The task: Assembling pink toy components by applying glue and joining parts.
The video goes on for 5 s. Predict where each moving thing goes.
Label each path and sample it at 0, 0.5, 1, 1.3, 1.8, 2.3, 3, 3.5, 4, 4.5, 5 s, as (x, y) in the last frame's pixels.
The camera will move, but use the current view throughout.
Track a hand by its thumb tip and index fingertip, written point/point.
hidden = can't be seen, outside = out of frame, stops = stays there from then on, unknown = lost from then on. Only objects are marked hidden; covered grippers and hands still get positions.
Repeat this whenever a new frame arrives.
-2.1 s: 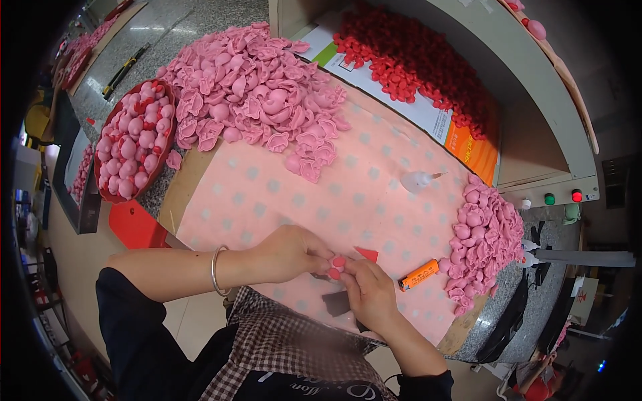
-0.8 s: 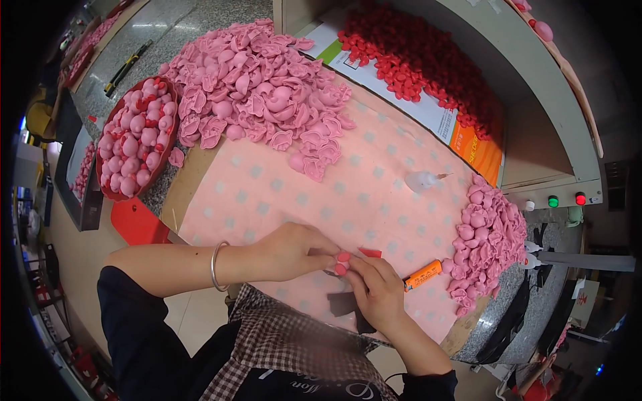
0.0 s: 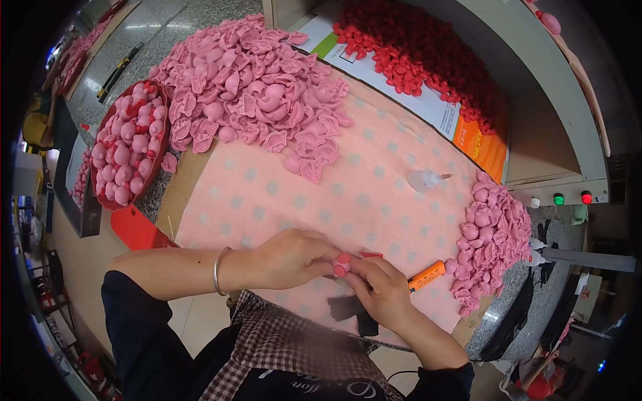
pink toy figure with red feet: (342, 265) (334, 247) (329, 252) (331, 249) (319, 242) (301, 240) (190, 370) (194, 383) (279, 276) (328, 279) (445, 269)
left hand: (331, 271)/(342, 258) (323, 251)/(334, 241) (318, 249)/(322, 250) (318, 246)/(316, 247) (309, 237)/(304, 240) (289, 242)/(286, 243) (186, 359)/(183, 360) (191, 369)/(190, 368) (266, 280)/(268, 278) (314, 282)/(322, 273) (425, 288)/(445, 239)
right hand: (350, 274)/(352, 260) (340, 258)/(341, 245) (336, 261)/(337, 249) (338, 259)/(338, 245) (327, 250)/(324, 236) (309, 253)/(307, 243) (190, 384)/(189, 377) (191, 395)/(192, 391) (287, 288)/(285, 282) (337, 288)/(337, 277) (440, 291)/(457, 252)

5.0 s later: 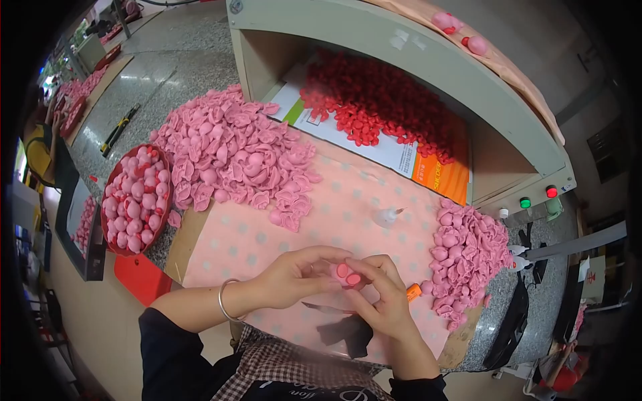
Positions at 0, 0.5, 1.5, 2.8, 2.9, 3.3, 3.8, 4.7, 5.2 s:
pink toy figure with red feet: (346, 275) (358, 256) (347, 258) (338, 263) (339, 263) (339, 261) (342, 255) (332, 262) (334, 263)
red triangular scraper: (348, 288) (348, 288) (348, 288) (372, 280) (371, 278) (368, 276) (362, 272) (358, 276) (358, 276)
left hand: (334, 286)/(346, 259) (352, 266)/(364, 242) (350, 274)/(360, 252) (337, 273)/(346, 258) (337, 273)/(346, 258) (335, 273)/(346, 258) (342, 267)/(350, 250) (333, 276)/(338, 256) (333, 277)/(340, 257)
right hand: (348, 289)/(349, 264) (367, 271)/(373, 252) (388, 260)/(388, 255) (378, 278)/(381, 271) (378, 275)/(380, 268) (358, 272)/(347, 264) (380, 263)/(377, 257) outside (377, 364)/(380, 371)

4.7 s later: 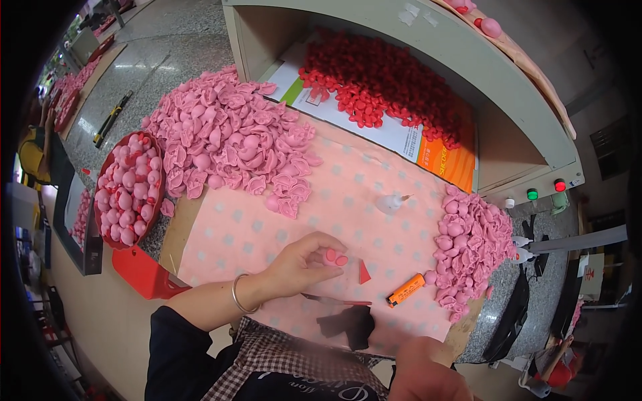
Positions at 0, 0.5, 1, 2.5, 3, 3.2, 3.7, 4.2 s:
pink toy figure with red feet: (334, 258) (336, 259) (351, 261) (333, 252) stops
left hand: (335, 273)/(341, 251) (335, 274)/(343, 252) (344, 269)/(357, 245) (326, 254)/(334, 239) stops
right hand: outside (386, 384)/(390, 394) (363, 264)/(361, 254) (342, 254)/(340, 251) unknown

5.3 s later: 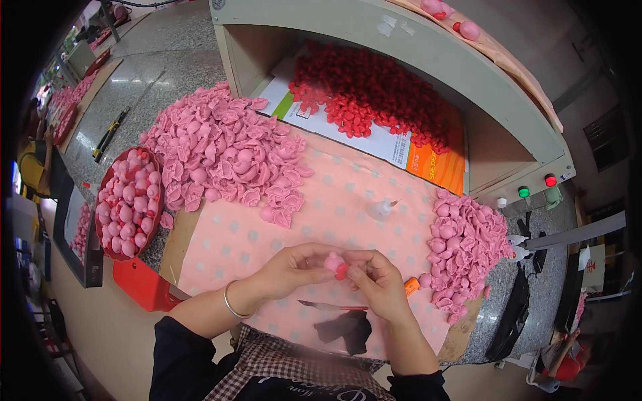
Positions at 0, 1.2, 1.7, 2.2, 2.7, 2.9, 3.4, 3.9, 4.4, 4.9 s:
pink toy figure with red feet: (336, 265) (316, 275) (307, 274) (317, 271) (337, 275) (332, 269) (325, 268) (316, 273) (319, 269) (317, 267)
left hand: (330, 273)/(339, 254) (316, 290)/(320, 263) (311, 287)/(317, 264) (316, 287)/(324, 252) (324, 279)/(338, 259) (325, 281)/(336, 259) (323, 279)/(333, 258) (316, 282)/(324, 262) (317, 280)/(326, 262) (316, 276)/(325, 259)
right hand: (350, 269)/(347, 257) (332, 281)/(335, 272) (328, 280)/(325, 270) (330, 282)/(332, 267) (333, 290)/(344, 267) (336, 283)/(345, 265) (333, 282)/(337, 268) (325, 287)/(328, 273) (334, 279)/(335, 273) (330, 278)/(332, 270)

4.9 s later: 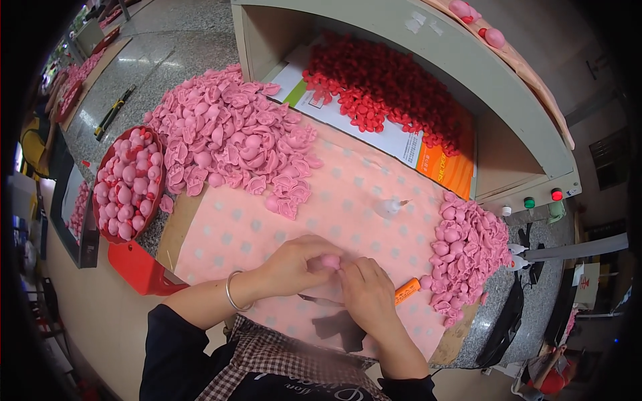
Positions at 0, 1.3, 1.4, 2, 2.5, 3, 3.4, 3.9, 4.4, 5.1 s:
pink toy figure with red feet: (331, 263) (337, 256) (337, 256) (340, 260) (354, 261) (346, 256) (326, 250) (284, 219) (278, 214) (275, 222)
left hand: (329, 272)/(340, 255) (333, 266)/(342, 245) (332, 266)/(341, 246) (333, 272)/(344, 249) (347, 274)/(359, 249) (337, 264)/(351, 238) (323, 268)/(331, 232) (284, 238)/(287, 199) (269, 230)/(277, 193) (256, 237)/(274, 195)
right hand: (343, 275)/(346, 266) (341, 269)/(350, 245) (340, 270)/(350, 245) (345, 274)/(354, 252) (369, 264)/(366, 256) (357, 279)/(362, 257) (352, 280)/(354, 259) (359, 293)/(369, 277) (353, 291)/(359, 284) (353, 297)/(359, 290)

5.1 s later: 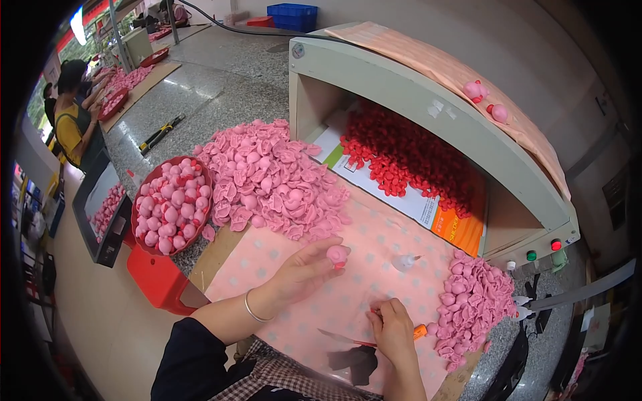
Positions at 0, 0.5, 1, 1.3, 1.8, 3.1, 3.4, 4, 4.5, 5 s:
pink toy figure with red feet: (337, 256) (212, 263) (96, 215) hidden hidden hidden hidden hidden hidden hidden
pink toy shell piece: hidden hidden hidden hidden (204, 222) (251, 344) (234, 353) (228, 355) (222, 356) (242, 374)
left hand: (326, 263)/(338, 240) (210, 275)/(215, 249) (110, 219)/(103, 205) (151, 223)/(152, 219) (209, 228)/(207, 213) (238, 351)/(265, 338) (228, 363)/(249, 347) (221, 361)/(243, 348) (211, 363)/(234, 353) (233, 382)/(256, 374)
right hand: (374, 313)/(378, 309) (320, 346)/(324, 342) (303, 345)/(306, 339) (311, 338)/(316, 335) (325, 338)/(330, 334) (373, 331)/(380, 319) (351, 244)/(368, 219) (366, 215)/(373, 202) (350, 272)/(367, 253) (308, 394)/(319, 383)

